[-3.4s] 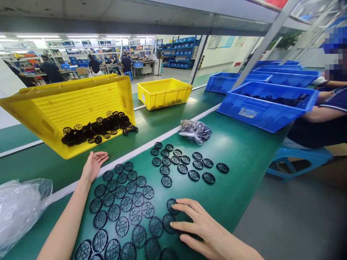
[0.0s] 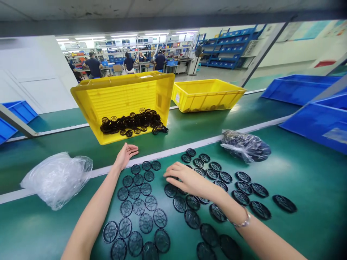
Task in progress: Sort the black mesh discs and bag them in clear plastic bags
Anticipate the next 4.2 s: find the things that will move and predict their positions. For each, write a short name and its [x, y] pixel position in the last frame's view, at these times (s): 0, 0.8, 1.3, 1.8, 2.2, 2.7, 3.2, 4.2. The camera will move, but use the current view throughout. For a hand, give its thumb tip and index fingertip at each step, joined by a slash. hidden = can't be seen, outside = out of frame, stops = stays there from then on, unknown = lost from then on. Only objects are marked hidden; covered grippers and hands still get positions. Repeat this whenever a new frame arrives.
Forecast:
right hand: [167, 180]/[164, 179] [152, 173]/[148, 166] [169, 171]/[165, 164] [157, 201]/[148, 189] [163, 215]/[155, 211] [166, 256]/[152, 250] outside [144, 226]/[143, 220]

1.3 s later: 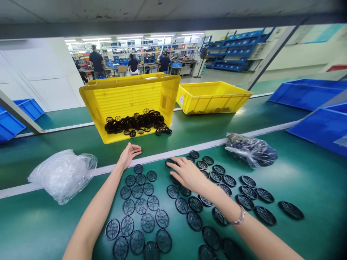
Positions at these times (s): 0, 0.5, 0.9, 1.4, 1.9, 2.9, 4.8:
left hand: [130, 142]/[138, 147] [130, 142]/[138, 147] [130, 142]/[138, 147] [129, 143]/[137, 148] [129, 142]/[137, 148] [130, 143]/[138, 148] [148, 151]/[158, 158]
right hand: [172, 172]/[168, 164] [159, 201]/[150, 188] [166, 215]/[157, 211] [168, 255]/[154, 249] outside [146, 225]/[145, 219] [230, 180]/[219, 169]

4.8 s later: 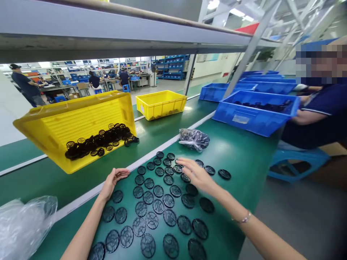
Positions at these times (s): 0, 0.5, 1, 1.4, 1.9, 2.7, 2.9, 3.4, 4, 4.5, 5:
black mesh disc: [224, 174] [210, 170] [203, 170] [209, 167] [217, 162] stops
right hand: [183, 170]/[176, 164] [213, 163]/[202, 158] [210, 168]/[198, 164] [217, 171]/[207, 166] [202, 169]/[196, 161] [214, 178]/[206, 173] [198, 184]/[189, 177] [190, 173]/[182, 167] [177, 161]/[172, 157] [175, 164]/[170, 159] [212, 196]/[211, 209]

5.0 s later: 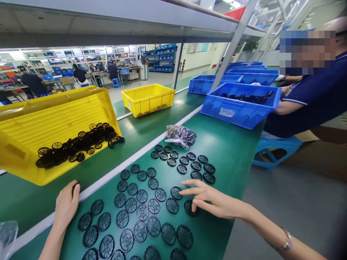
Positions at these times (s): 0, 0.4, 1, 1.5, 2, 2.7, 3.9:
right hand: [193, 201]/[193, 214] [195, 188]/[190, 194] [188, 205]/[173, 192] [163, 186]/[152, 179] [141, 173]/[136, 165] [165, 197]/[156, 191] [155, 252]/[139, 235]

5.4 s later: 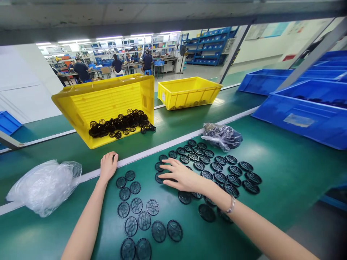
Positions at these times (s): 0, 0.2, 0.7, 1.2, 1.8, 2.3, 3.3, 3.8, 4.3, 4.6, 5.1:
small clear plastic bag: hidden hidden hidden hidden hidden hidden hidden hidden hidden [63, 183] [87, 173]
left hand: [117, 155]/[118, 154] [117, 155]/[118, 154] [117, 155]/[118, 155] [117, 156]/[118, 156] [117, 156]/[118, 157] [117, 156]/[118, 157] [117, 156]/[118, 157] [111, 157]/[110, 151] [41, 194]/[41, 188] [42, 191]/[47, 186] [67, 196]/[54, 182]
right hand: [163, 186]/[158, 182] [167, 213]/[155, 200] [166, 225]/[155, 213] [169, 234]/[157, 222] [164, 249]/[155, 237] [147, 257]/[139, 237] [125, 202]/[119, 188] [159, 215]/[152, 203] [119, 216]/[114, 212] [62, 194]/[59, 187] [96, 163]/[99, 165]

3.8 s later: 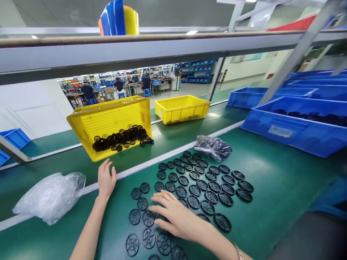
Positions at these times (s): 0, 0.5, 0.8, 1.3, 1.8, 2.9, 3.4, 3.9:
small clear plastic bag: hidden hidden [70, 191] [93, 181] [149, 167] [171, 176] [157, 171] [156, 159]
left hand: [113, 168]/[112, 162] [51, 200]/[51, 195] [53, 197]/[57, 193] [72, 205]/[62, 190] [141, 170]/[144, 162] [162, 168]/[160, 162] [142, 153]/[142, 160] [135, 150]/[141, 150]
right hand: [156, 220]/[150, 210] [120, 221]/[115, 217] [68, 202]/[66, 195] [100, 172]/[103, 174] [156, 155]/[160, 160] [173, 161]/[181, 169] [172, 158]/[167, 148] [191, 142]/[188, 134]

